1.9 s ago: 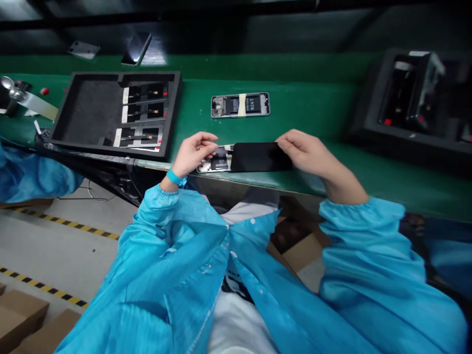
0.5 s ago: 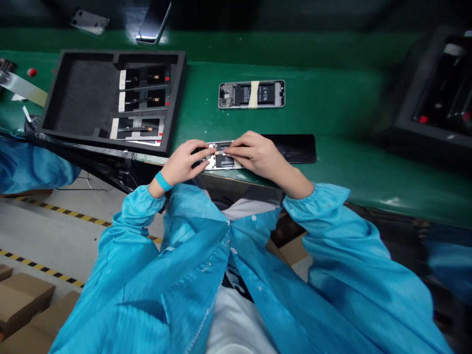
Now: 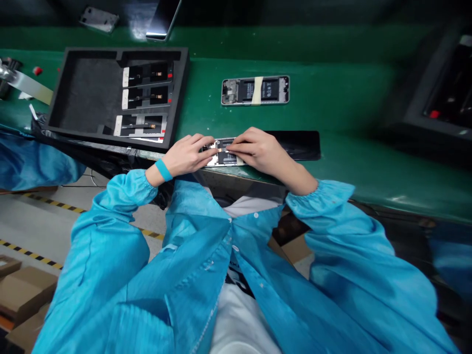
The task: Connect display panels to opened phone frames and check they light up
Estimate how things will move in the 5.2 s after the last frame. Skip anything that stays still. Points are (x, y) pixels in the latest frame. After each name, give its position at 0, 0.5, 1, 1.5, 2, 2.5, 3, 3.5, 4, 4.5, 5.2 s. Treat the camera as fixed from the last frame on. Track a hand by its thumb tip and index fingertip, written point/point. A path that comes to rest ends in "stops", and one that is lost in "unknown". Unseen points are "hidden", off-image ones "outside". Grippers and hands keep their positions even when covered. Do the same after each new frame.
black display panel with flex cable: (289, 146) (289, 148) (289, 147) (289, 144) (291, 145) (280, 147) (281, 151) (285, 150) (289, 151) (285, 151) (281, 152)
left hand: (211, 160)/(218, 150) (210, 159)/(218, 148) (210, 158)/(219, 150) (211, 158)/(218, 151) (211, 161)/(218, 151) (225, 165)/(238, 136) (246, 168)/(259, 127) (242, 168)/(256, 129) (243, 169)/(256, 128) (221, 165)/(240, 129) (221, 163)/(236, 134)
right hand: (229, 151)/(222, 151) (229, 150)/(222, 149) (229, 151)/(222, 149) (230, 151)/(222, 150) (229, 154)/(223, 146) (269, 165)/(270, 126) (269, 177)/(267, 150) (289, 172)/(316, 123) (291, 172)/(316, 126) (291, 171)/(308, 131) (293, 170)/(305, 135)

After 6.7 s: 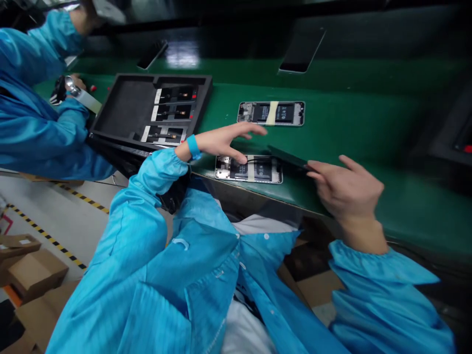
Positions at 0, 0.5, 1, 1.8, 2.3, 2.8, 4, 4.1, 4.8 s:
black display panel with flex cable: (289, 161) (160, 122) (169, 129) (167, 137) (162, 137) stops
black display panel with flex cable: hidden hidden outside outside (264, 170) (263, 181) (307, 167) stops
left hand: (245, 165)/(260, 147) (154, 118)/(148, 120) (168, 130)/(172, 122) (178, 135)/(174, 132) unknown
right hand: (307, 174)/(303, 164) (470, 137)/(471, 124) outside outside (292, 151)/(271, 157) (297, 165)/(279, 165) (247, 165)/(238, 164) (247, 167)/(236, 165) (244, 167)/(234, 168)

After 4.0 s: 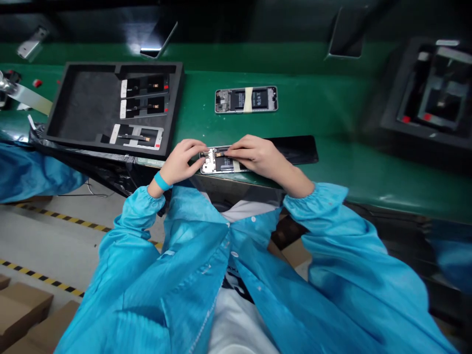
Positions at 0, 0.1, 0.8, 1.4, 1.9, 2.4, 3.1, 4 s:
black display panel with flex cable: (286, 151) (287, 150) (285, 150) (286, 151) (273, 153) (272, 156) (282, 154) (282, 153)
left hand: (205, 158)/(209, 152) (205, 162)/(211, 153) (204, 162)/(215, 155) (208, 164)/(215, 159) (224, 172)/(236, 144) (225, 175)/(233, 142) (223, 173)/(232, 146) (222, 172)/(226, 147)
right hand: (230, 156)/(221, 156) (231, 158)/(220, 158) (228, 159)/(219, 160) (228, 160)/(221, 154) (268, 171)/(264, 138) (264, 179)/(261, 143) (289, 173)/(311, 132) (290, 173)/(307, 133)

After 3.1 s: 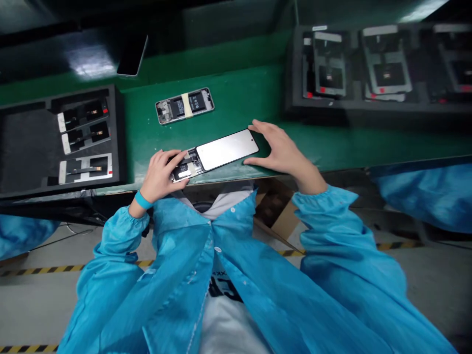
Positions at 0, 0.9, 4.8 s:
black display panel with flex cable: (227, 149) (226, 150) (90, 169)
opened phone frame with taped battery: (190, 163) (190, 163) (181, 158)
left hand: (186, 179)/(186, 152) (185, 179)/(181, 155) (182, 157)/(189, 156)
right hand: (241, 163)/(247, 123) (242, 164)/(244, 125) (195, 156)/(196, 162)

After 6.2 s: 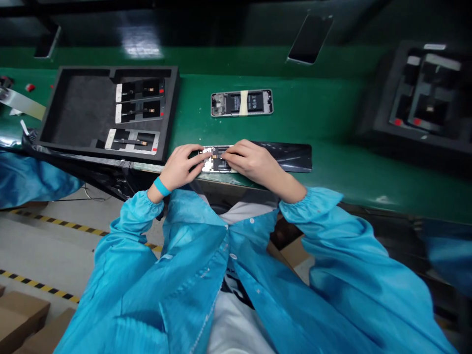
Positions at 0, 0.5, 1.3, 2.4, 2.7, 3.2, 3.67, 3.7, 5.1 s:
black display panel with flex cable: (281, 157) (281, 158) (282, 154) (285, 160) (271, 156) (253, 156) (259, 158) stops
left hand: (203, 164)/(211, 154) (209, 169)/(214, 157) (206, 166)/(210, 144) (206, 168)/(214, 155) (222, 176)/(231, 146) (235, 178)/(246, 136) (233, 175)/(242, 137) (233, 175)/(242, 137) (219, 171)/(232, 135)
right hand: (225, 160)/(218, 160) (225, 161)/(219, 161) (219, 161)/(213, 156) (230, 161)/(224, 152) (263, 173)/(259, 141) (252, 177)/(248, 140) (272, 180)/(276, 147) (277, 179)/(285, 142) (285, 178)/(302, 136)

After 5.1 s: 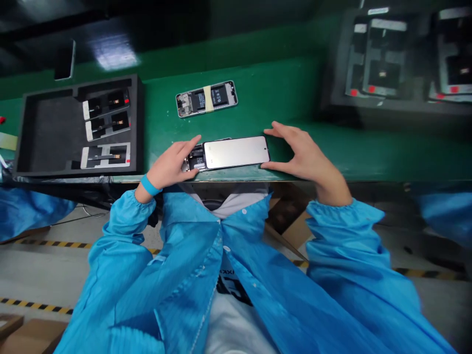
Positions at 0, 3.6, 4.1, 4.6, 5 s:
black display panel with flex cable: (236, 152) (110, 153) stops
black display panel with flex cable: hidden outside outside (359, 110) (241, 148)
left hand: (196, 171)/(200, 134) (102, 149)/(97, 121) (109, 154)/(103, 131) (187, 153)/(208, 156) (186, 143)/(187, 132)
right hand: (260, 166)/(268, 122) outside outside unknown

